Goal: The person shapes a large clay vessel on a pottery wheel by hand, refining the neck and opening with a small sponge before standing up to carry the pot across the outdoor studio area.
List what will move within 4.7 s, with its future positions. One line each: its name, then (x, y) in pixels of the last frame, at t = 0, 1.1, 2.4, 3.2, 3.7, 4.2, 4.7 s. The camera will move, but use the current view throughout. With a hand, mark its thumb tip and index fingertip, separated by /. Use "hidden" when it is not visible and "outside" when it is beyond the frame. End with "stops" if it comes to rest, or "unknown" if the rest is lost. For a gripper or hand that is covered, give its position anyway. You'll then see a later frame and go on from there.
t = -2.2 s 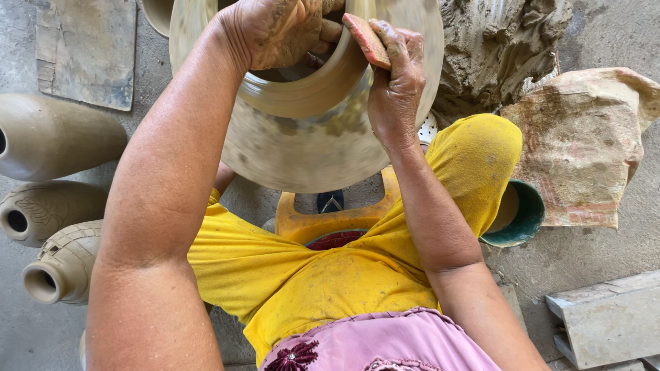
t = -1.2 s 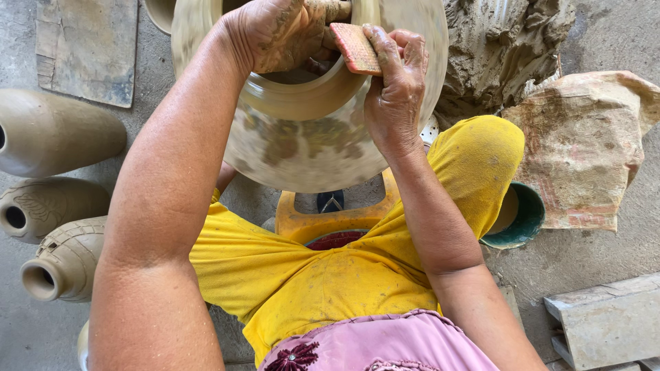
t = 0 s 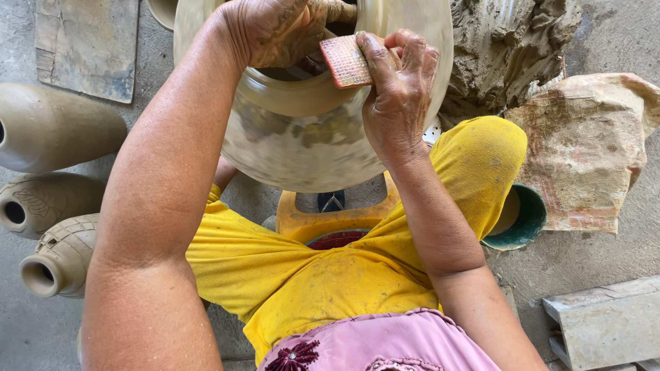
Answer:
large wide-mouthed clay pot: (301, 46) (305, 44) (325, 16) outside (331, 44) (317, 45) (317, 43)
small pink sponge: (346, 61) (338, 78) hidden (497, 185) stops
round pottery wheel: (312, 70) (312, 70) (315, 54) (320, 47) (335, 57) stops
left hand: outside/(382, 35) outside/(368, 40) (195, 99)/(180, 92) (269, 152)/(240, 154) (239, 72)/(256, 53) (249, 69)/(248, 52) (237, 61)/(259, 50)
right hand: (378, 71)/(363, 36) (371, 94)/(351, 53) (627, 114)/(607, 101) (407, 45)/(377, 34) (394, 37)/(378, 38) (371, 35)/(362, 36) unknown

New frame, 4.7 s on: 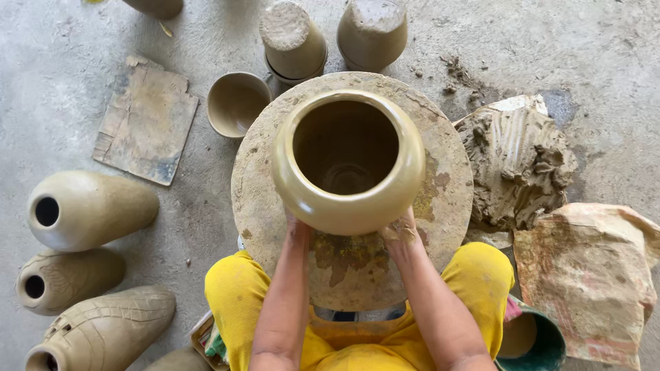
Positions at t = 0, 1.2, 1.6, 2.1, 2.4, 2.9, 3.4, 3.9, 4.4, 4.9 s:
large wide-mouthed clay pot: (348, 162) (168, 206) outside outside outside outside outside outside outside outside
left hand: (281, 183)/(300, 172) (14, 230)/(76, 205) outside outside outside outside outside outside outside outside

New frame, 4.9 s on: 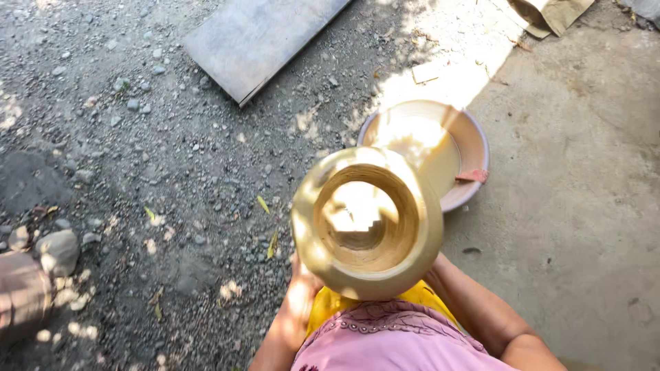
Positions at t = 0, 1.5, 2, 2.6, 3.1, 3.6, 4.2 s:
large wide-mouthed clay pot: (366, 224) outside outside outside outside stops
left hand: (306, 235)/(321, 228) outside outside outside outside outside outside

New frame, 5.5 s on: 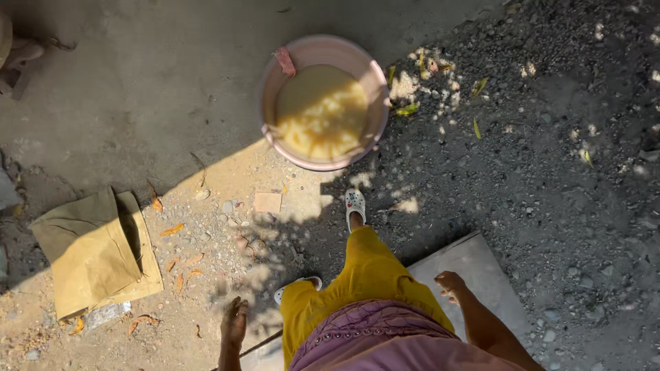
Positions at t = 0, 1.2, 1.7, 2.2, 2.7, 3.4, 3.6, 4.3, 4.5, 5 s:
left hand: (246, 294)/(238, 291) outside outside outside outside outside outside outside outside outside
right hand: (423, 274)/(425, 273) (580, 70)/(572, 83) outside outside outside outside outside outside outside outside

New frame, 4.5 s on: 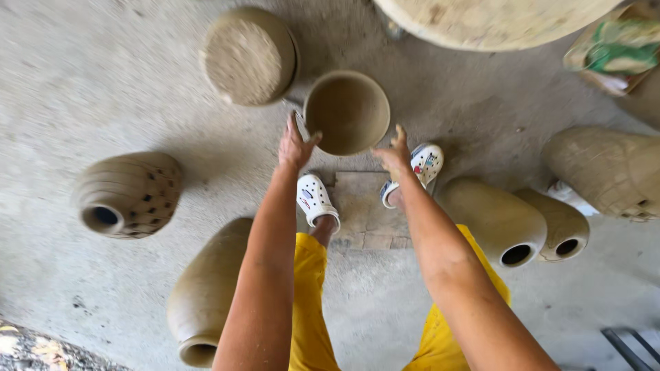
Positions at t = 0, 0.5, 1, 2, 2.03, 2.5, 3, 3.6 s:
small open clay bowl: (346, 112) (353, 132) (514, 137) outside outside outside outside outside
left hand: (321, 136)/(290, 110) (313, 146)/(302, 119) (415, 155)/(401, 97) outside outside outside outside outside
right hand: (370, 150)/(398, 124) (379, 146)/(382, 130) (546, 161)/(561, 143) outside outside outside unknown

